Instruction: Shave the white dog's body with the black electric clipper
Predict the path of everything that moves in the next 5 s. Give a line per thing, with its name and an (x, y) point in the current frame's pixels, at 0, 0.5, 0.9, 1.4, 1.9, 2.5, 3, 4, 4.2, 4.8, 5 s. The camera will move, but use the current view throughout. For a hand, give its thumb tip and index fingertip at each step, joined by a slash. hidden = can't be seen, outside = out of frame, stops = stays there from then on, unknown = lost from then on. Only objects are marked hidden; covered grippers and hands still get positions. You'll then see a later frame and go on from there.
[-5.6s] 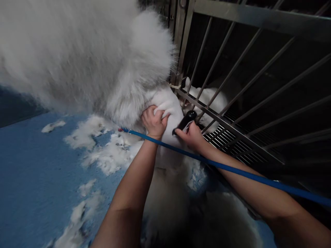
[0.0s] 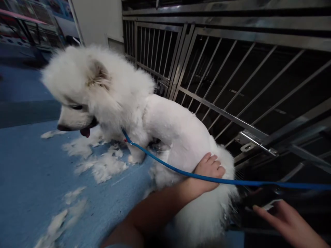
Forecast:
black electric clipper: (263, 199) (273, 150) (231, 133) (225, 142) (213, 143) (223, 147) (210, 158) (219, 170) (205, 181) (230, 164) (255, 146)
left hand: (220, 174)/(220, 172) (203, 150)/(204, 144) (201, 142)/(199, 134) (196, 140)/(194, 136) (195, 137)/(192, 132) (195, 133)/(192, 129) (194, 132)/(192, 129) (194, 131)/(192, 128) (194, 131)/(193, 129) (198, 141)/(199, 135) (207, 157)/(202, 140)
right hand: (252, 203)/(252, 200) (243, 147)/(245, 140) (223, 142)/(220, 134) (211, 150)/(209, 143) (200, 151)/(201, 143) (202, 152)/(207, 143) (199, 163)/(205, 152) (197, 168)/(207, 164) (191, 178)/(198, 173) (218, 169)/(219, 160) (234, 143)/(232, 138)

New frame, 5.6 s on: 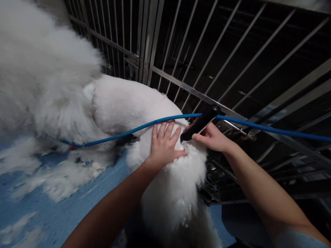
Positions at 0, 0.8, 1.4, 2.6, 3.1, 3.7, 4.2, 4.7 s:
black electric clipper: (200, 125) (201, 127) (209, 123) (215, 134) (197, 128) (213, 144) (195, 102) (192, 107)
left hand: (186, 153)/(180, 128) (184, 152)/(177, 124) (183, 151)/(177, 121) (180, 152)/(184, 131) (171, 133)/(174, 124) (172, 129)/(167, 121) (172, 127)/(167, 116) (170, 127)/(167, 115)
right hand: (193, 135)/(191, 127) (189, 138)/(189, 129) (194, 132)/(195, 127) (204, 141)/(202, 135) (191, 136)/(188, 129) (205, 144)/(203, 133) (188, 109)/(186, 105) (187, 117)/(184, 112)

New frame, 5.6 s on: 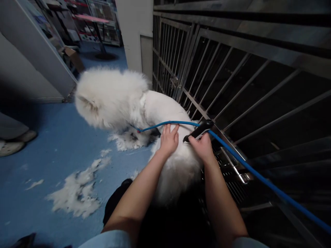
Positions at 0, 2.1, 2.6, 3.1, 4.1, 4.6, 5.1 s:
black electric clipper: (199, 131) (196, 142) (195, 140) (192, 151) (200, 140) (203, 138) (201, 143)
left hand: (176, 134)/(178, 125) (176, 132)/(178, 125) (176, 132)/(178, 124) (177, 133)/(179, 125) (183, 135)/(178, 125) (181, 134)/(176, 125) (180, 134)/(176, 125)
right hand: (190, 134)/(193, 130) (186, 145)/(189, 142) (186, 146)/(188, 142) (183, 150)/(188, 147) (191, 141)/(193, 137) (191, 141)/(192, 137) unknown

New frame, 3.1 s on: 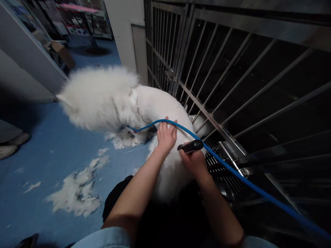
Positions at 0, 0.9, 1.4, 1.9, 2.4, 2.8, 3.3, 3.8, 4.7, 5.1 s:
black electric clipper: (190, 147) (198, 136) (201, 134) (199, 139) (196, 144) (198, 142) (192, 139) (196, 140) (199, 159) (199, 162)
left hand: (174, 129)/(176, 121) (181, 131)/(175, 120) (179, 130)/(173, 120) (177, 130)/(173, 121) (177, 131)/(173, 121) (177, 130)/(173, 121) (177, 130)/(174, 121) (178, 131)/(174, 122) (178, 146)/(181, 148) (174, 147)/(184, 152)
right hand: (180, 147)/(186, 143) (189, 136)/(191, 132) (188, 137)/(190, 132) unknown

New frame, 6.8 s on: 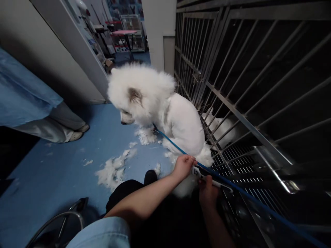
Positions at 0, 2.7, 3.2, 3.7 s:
black electric clipper: (211, 180) (186, 173) (192, 182) (200, 187)
right hand: (206, 173)/(206, 174) (182, 170)/(186, 173) (188, 180)/(190, 178) (191, 187)/(192, 184)

